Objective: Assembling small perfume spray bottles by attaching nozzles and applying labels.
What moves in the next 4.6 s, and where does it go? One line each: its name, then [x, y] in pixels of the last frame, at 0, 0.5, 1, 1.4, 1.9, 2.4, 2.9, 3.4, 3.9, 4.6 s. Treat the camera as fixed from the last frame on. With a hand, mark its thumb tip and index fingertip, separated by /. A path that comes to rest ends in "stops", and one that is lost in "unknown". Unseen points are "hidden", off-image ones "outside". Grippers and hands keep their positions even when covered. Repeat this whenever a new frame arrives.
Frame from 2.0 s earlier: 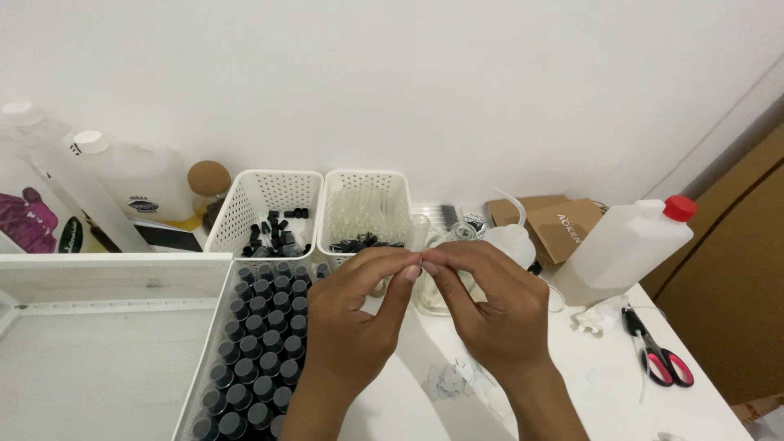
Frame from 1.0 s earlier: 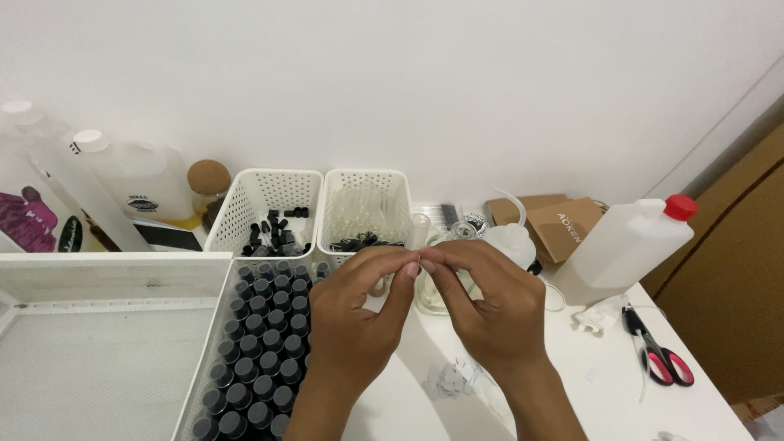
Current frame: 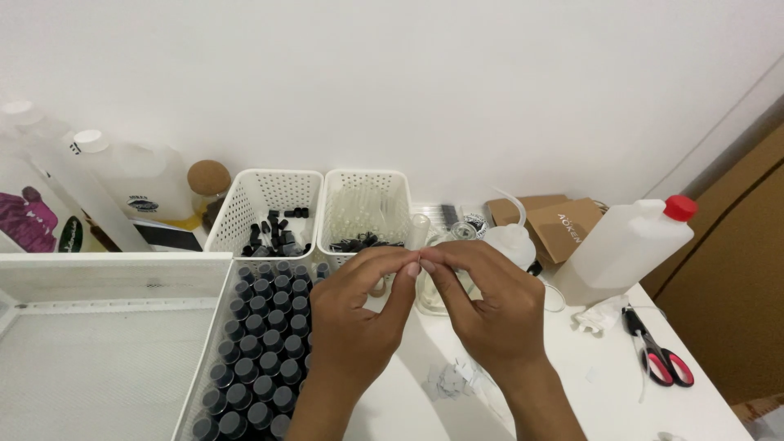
clear label with white lettering: [419, 258] [410, 262] [412, 263] [422, 273] [427, 285] stops
left hand: [412, 268]/[420, 261] [402, 265]/[411, 262] [404, 268]/[410, 267] [414, 276]/[415, 283] [416, 288]/[419, 287] [418, 292]/[417, 294] stops
right hand: [429, 260]/[427, 257] [422, 263]/[419, 259] [425, 265]/[421, 255] [432, 274]/[433, 275] [437, 283]/[432, 290] [435, 286]/[433, 295] stops

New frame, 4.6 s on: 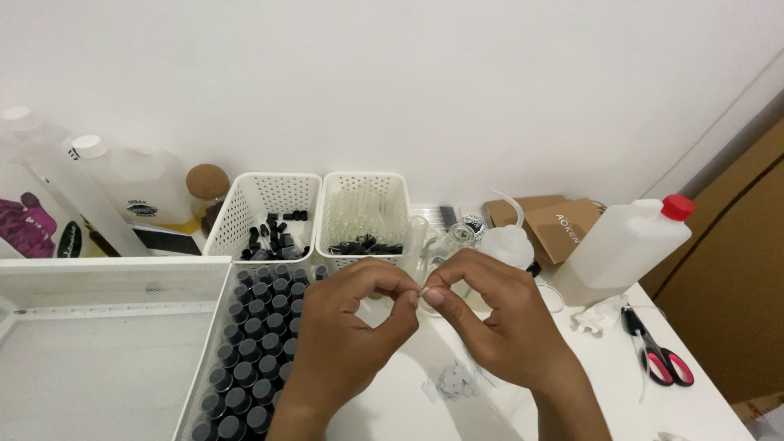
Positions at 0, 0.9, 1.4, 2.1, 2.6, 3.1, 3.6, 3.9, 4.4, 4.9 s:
clear label with white lettering: [423, 290] [414, 276] [462, 251] [458, 260] [438, 273] [435, 275] [424, 270] [430, 269] [449, 259] [469, 252]
left hand: [413, 294]/[414, 297] [403, 280]/[399, 287] [451, 338]/[447, 347] [426, 287]/[434, 309] [421, 283]/[432, 302] [424, 288]/[424, 305] [405, 272]/[408, 283] [415, 279]/[419, 291] [332, 271]/[333, 274] [314, 279]/[320, 281]
right hand: [428, 291]/[433, 294] [425, 274]/[425, 277] [477, 255]/[472, 253] [475, 259]/[466, 260] [461, 267]/[447, 273] [460, 269]/[443, 275] [455, 263]/[445, 264] [444, 269]/[444, 275] [464, 258]/[464, 259] [486, 257]/[481, 252]

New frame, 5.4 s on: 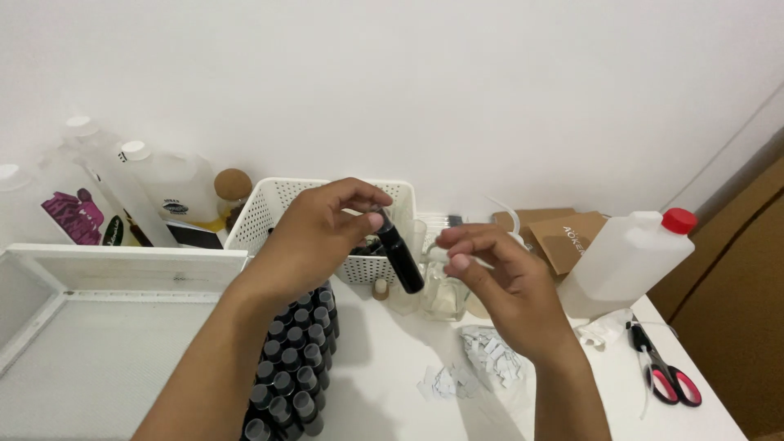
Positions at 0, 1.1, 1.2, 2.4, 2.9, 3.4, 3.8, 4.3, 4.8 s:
clear label with white lettering: [439, 261] [401, 295] [401, 294] [402, 290] [403, 285] [417, 284] [430, 283] [435, 274] [426, 282]
black spray bottle: [399, 255] [388, 273] [386, 272] [388, 266] [393, 255] [421, 247] [417, 248] [422, 243] [400, 236]
left hand: [378, 219]/[389, 207] [396, 224]/[384, 218] [394, 223]/[381, 216] [400, 217]/[387, 218] [398, 211]/[384, 209] [428, 276]/[427, 249] [428, 277]/[414, 262] [401, 248]/[414, 253] [402, 249]/[398, 222]
right hand: [458, 262]/[452, 262] [416, 286]/[414, 294] [415, 284]/[415, 294] [414, 288]/[417, 290] [417, 280]/[430, 249] [440, 276]/[441, 256] [444, 270]/[437, 257] [451, 258]/[444, 250] [422, 268]/[425, 253]

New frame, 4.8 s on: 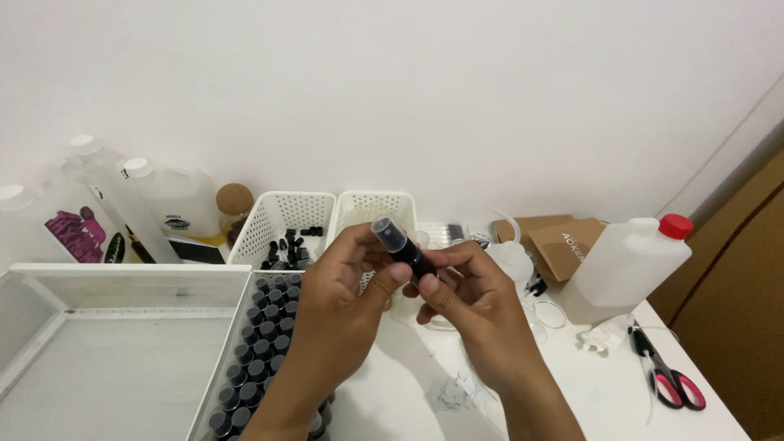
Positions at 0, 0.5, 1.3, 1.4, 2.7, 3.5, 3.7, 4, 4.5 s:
black spray bottle: [408, 254] [407, 277] [56, 324] [57, 319] [59, 312] stops
left hand: [407, 264]/[401, 237] [398, 277]/[398, 247] [44, 321]/[51, 310] [38, 315]/[52, 302] [300, 307]/[301, 283] [411, 391]/[420, 392] [416, 350]/[424, 353] [401, 278]/[407, 283] [417, 278]/[416, 268]
right hand: [427, 282]/[429, 267] [435, 269]/[420, 268] [508, 245]/[495, 243] [519, 243]/[506, 241] [555, 241]/[540, 237] [558, 240]/[539, 234] [554, 241]/[535, 233] [479, 264]/[472, 254] [429, 273]/[426, 269]

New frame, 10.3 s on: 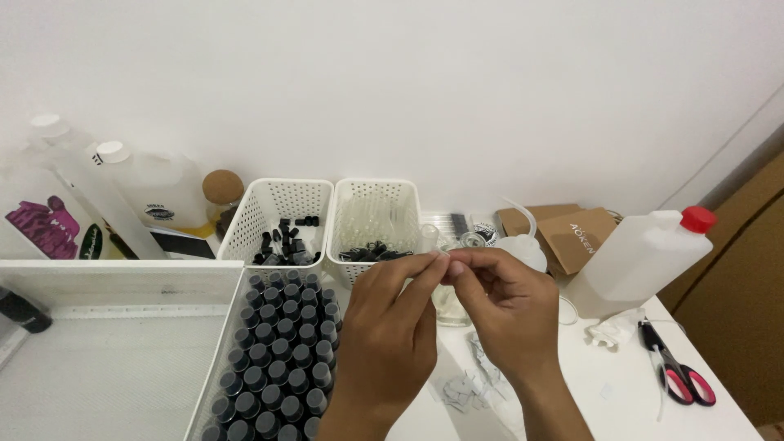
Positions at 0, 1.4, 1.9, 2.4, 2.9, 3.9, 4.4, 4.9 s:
small printed label: [446, 256] [433, 275] [438, 276] [422, 275] [394, 271] [390, 271] [397, 268] [409, 284]
white label backing scrap: hidden hidden hidden [432, 279] [577, 314] hidden hidden hidden
left hand: [423, 284]/[444, 256] [418, 280]/[427, 272] [427, 282]/[433, 273] [408, 275]/[413, 277] [377, 265]/[385, 266] [376, 262]/[386, 267] [382, 262]/[393, 266] [402, 283]/[410, 290]
right hand: [453, 266]/[448, 260] [441, 280]/[436, 277] [445, 277]/[443, 282] [445, 283]/[446, 286] [594, 313]/[587, 326] [455, 345]/[451, 352] [445, 296]/[441, 290] [416, 293]/[406, 276]

